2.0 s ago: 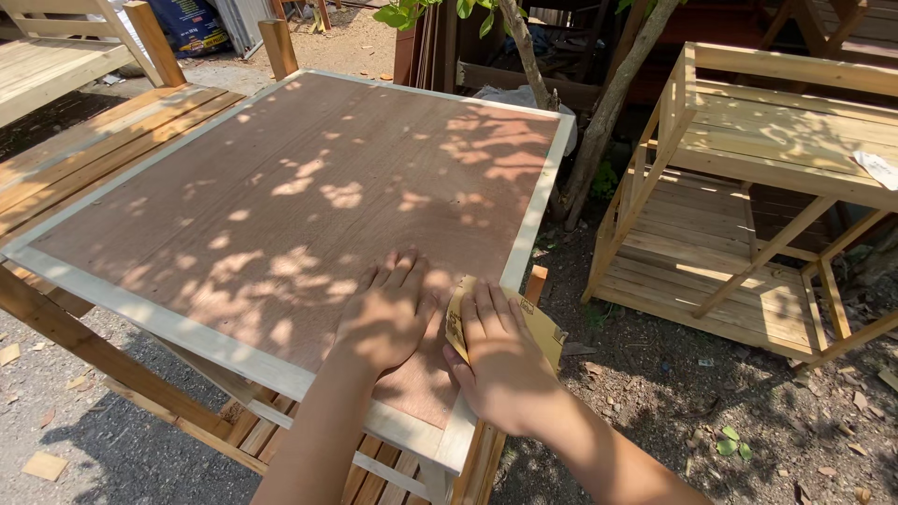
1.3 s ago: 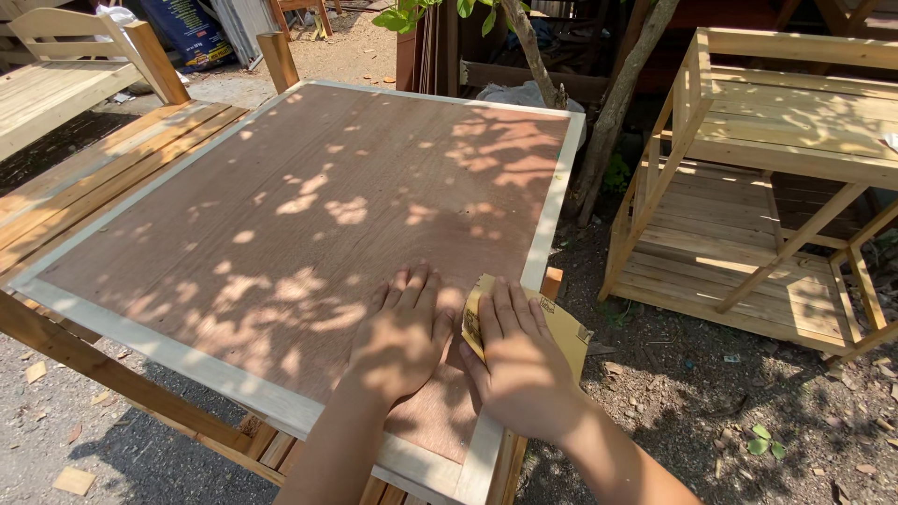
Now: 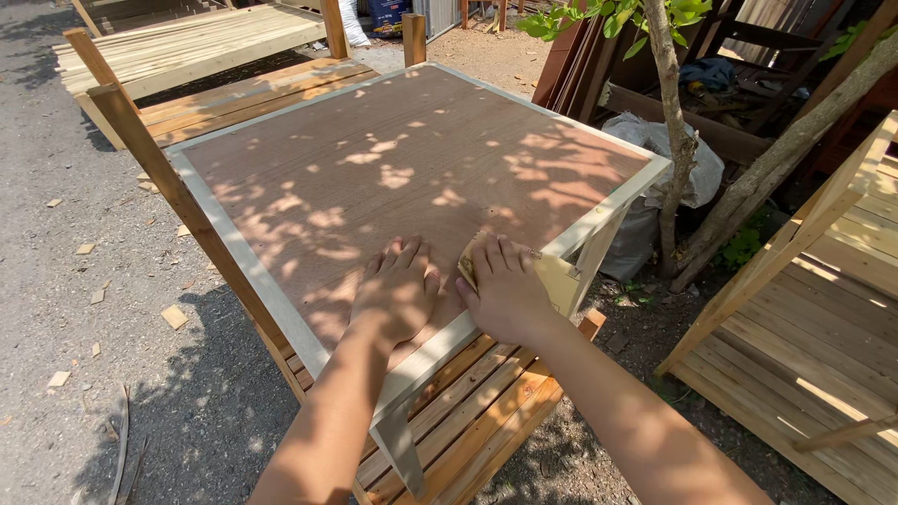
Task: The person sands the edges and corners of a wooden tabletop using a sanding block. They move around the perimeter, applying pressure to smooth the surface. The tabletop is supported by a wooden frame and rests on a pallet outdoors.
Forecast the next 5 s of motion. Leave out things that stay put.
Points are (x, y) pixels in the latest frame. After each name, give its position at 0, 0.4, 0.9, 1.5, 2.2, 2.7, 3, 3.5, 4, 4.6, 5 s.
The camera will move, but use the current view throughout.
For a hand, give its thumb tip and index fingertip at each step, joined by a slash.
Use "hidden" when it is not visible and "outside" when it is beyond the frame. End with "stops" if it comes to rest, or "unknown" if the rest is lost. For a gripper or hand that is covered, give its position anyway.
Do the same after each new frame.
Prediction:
tan sandpaper sheet: (519, 274) (582, 244) (485, 276) (503, 283) (483, 281) (594, 201) (502, 260) (516, 249) (604, 184) (605, 179) (547, 225)
left hand: (435, 268)/(423, 242) (415, 283)/(407, 251) (411, 271)/(395, 245) (418, 281)/(394, 261) (408, 271)/(396, 258) (390, 287)/(367, 263) (386, 291)/(368, 268) (381, 299)/(363, 273) (374, 292)/(359, 276) (381, 284)/(360, 264) (389, 277)/(367, 259)
right hand: (463, 281)/(484, 241) (528, 234)/(547, 206) (440, 300)/(434, 260) (490, 324)/(446, 279) (463, 310)/(425, 272) (567, 221)/(539, 178) (485, 291)/(440, 264) (497, 278)/(462, 237) (591, 207)/(562, 162) (596, 202)/(553, 165) (526, 259)/(487, 213)

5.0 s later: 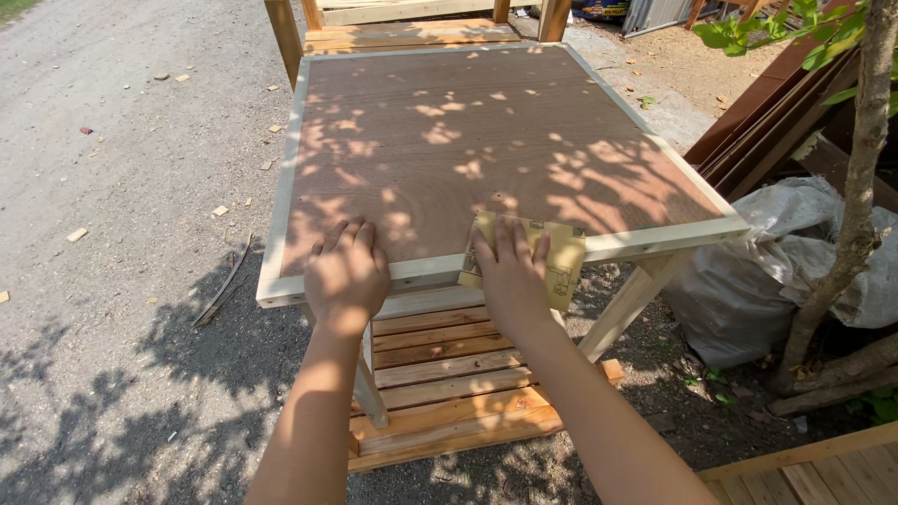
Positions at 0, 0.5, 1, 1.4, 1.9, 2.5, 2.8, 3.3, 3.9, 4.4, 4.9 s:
tan sandpaper sheet: (523, 260) (691, 236) (512, 264) (635, 248) (624, 246) (579, 262) (731, 236) (678, 239) (619, 262) (590, 264) (743, 237)
left hand: (372, 243)/(370, 227) (368, 248)/(366, 229) (368, 252)/(364, 231) (369, 248)/(365, 228) (375, 248)/(368, 222) (458, 249)/(430, 215) (482, 243)/(457, 208) (496, 236)/(477, 208) stops
right hand: (496, 278)/(478, 231) (653, 259)/(655, 205) (487, 282)/(468, 244) (606, 263)/(609, 218) (601, 254)/(596, 213) (559, 281)/(553, 236) (693, 240)/(716, 193) (651, 250)/(643, 208) (593, 273)/(591, 232) (552, 275)/(556, 229) (699, 245)/(726, 199)

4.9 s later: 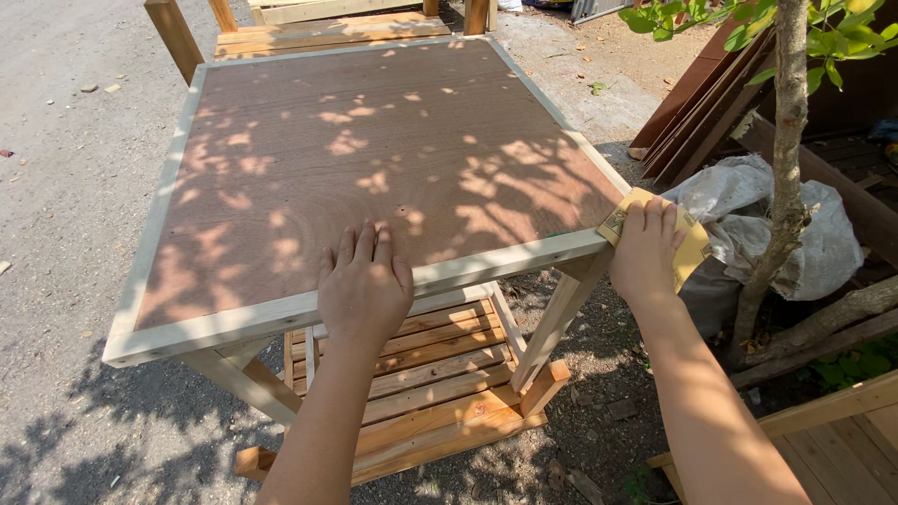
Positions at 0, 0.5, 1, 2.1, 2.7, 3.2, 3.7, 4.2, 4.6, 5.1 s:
tan sandpaper sheet: (654, 237) (617, 249) (475, 295) (604, 257) (650, 244) (648, 240) (635, 251) (645, 226) (649, 223) (642, 236)
left hand: (394, 257)/(383, 229) (394, 260)/(382, 229) (395, 257)/(383, 229) (421, 249)/(406, 215) (421, 251)/(409, 216) (417, 250)/(404, 217) (418, 250)/(404, 217) (416, 253)/(403, 216) (423, 246)/(408, 211) (425, 244)/(409, 213)
right hand: (615, 247)/(635, 200) (580, 262)/(580, 211) (439, 310)/(432, 262) (571, 255)/(581, 214) (603, 260)/(618, 211) (606, 261)/(631, 216) (612, 254)/(642, 208) (615, 250)/(641, 198) (606, 249)/(636, 195) (597, 251)/(610, 204)

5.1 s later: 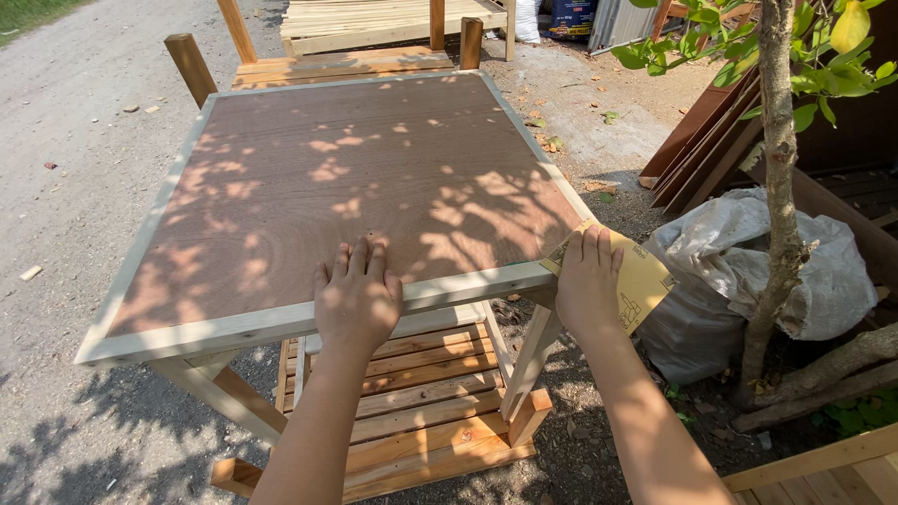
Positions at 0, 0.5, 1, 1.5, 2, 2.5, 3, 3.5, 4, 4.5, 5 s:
tan sandpaper sheet: (609, 272) (583, 294) (625, 270) (632, 267) (631, 273) (615, 290) (596, 294) (583, 285) (554, 289) (500, 296) (549, 290)
right hand: (566, 285)/(578, 240) (552, 281)/(556, 233) (586, 276)/(592, 233) (596, 280)/(605, 231) (594, 279)/(600, 233) (581, 285)/(592, 236) (565, 291)/(565, 240) (541, 288)/(546, 246) (515, 294)/(518, 247) (464, 293)/(462, 255) (517, 297)/(524, 249)

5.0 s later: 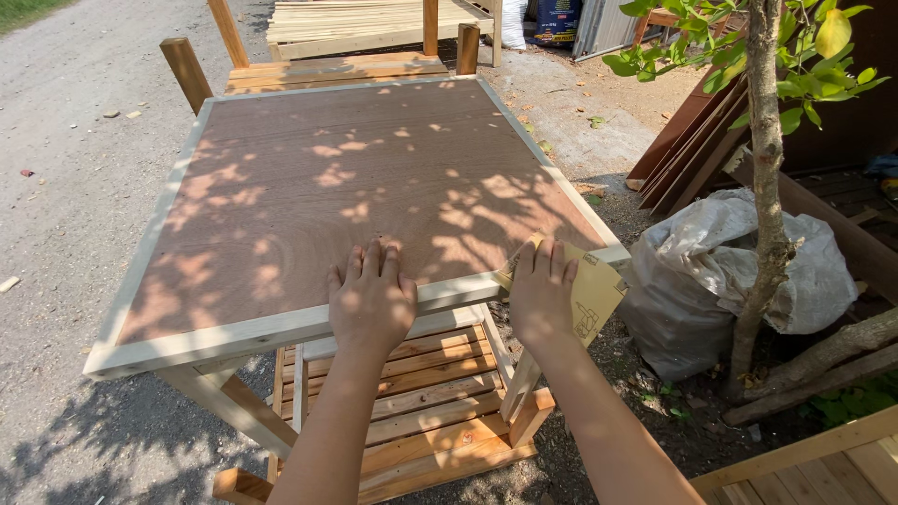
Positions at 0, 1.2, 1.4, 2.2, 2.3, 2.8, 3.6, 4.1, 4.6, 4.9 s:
tan sandpaper sheet: (561, 286) (629, 270) (609, 295) (584, 279) (571, 290) (514, 285) (433, 299) (468, 302) (503, 306) (528, 289)
left hand: (400, 277)/(390, 246) (400, 276)/(390, 246) (402, 275)/(393, 243) (402, 272)/(393, 242) (401, 271)/(393, 241) (401, 278)/(389, 246) (320, 302)/(311, 268) (314, 305)/(306, 271) (351, 297)/(340, 265) (372, 296)/(358, 263)
right hand: (530, 294)/(536, 247) (589, 270)/(603, 227) (581, 293)/(595, 251) (546, 278)/(549, 236) (533, 288)/(535, 243) (474, 287)/(474, 246) (394, 312)/(387, 266) (436, 309)/(432, 263) (474, 305)/(467, 258) (502, 290)/(495, 251)

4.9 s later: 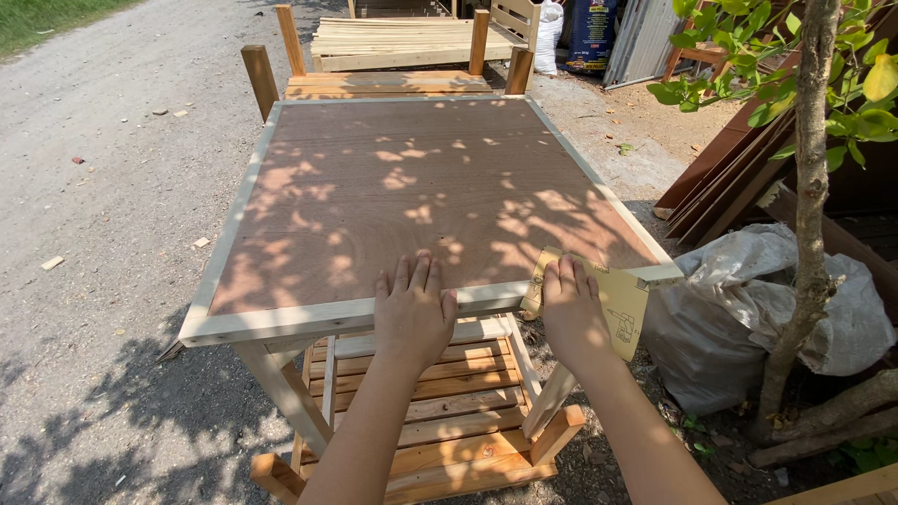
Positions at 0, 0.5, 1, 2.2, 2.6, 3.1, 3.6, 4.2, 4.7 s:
tan sandpaper sheet: (586, 300) (615, 312) (635, 299) (502, 308) (471, 308) (433, 303) (405, 322) (376, 326) (497, 308)
left hand: (450, 292)/(434, 262) (449, 290)/(435, 259) (450, 289)/(435, 257) (422, 298)/(410, 268) (385, 306)/(374, 273) (321, 301)/(309, 271) (304, 304)/(291, 270) (295, 302)/(290, 276) (297, 306)/(287, 274)
right hand: (561, 299)/(556, 262) (586, 304)/(590, 261) (601, 303)/(610, 261) (464, 317)/(466, 277) (432, 323)/(431, 275) (398, 322)/(390, 275) (367, 336)/(357, 286) (323, 347)/(321, 298) (459, 310)/(467, 269)

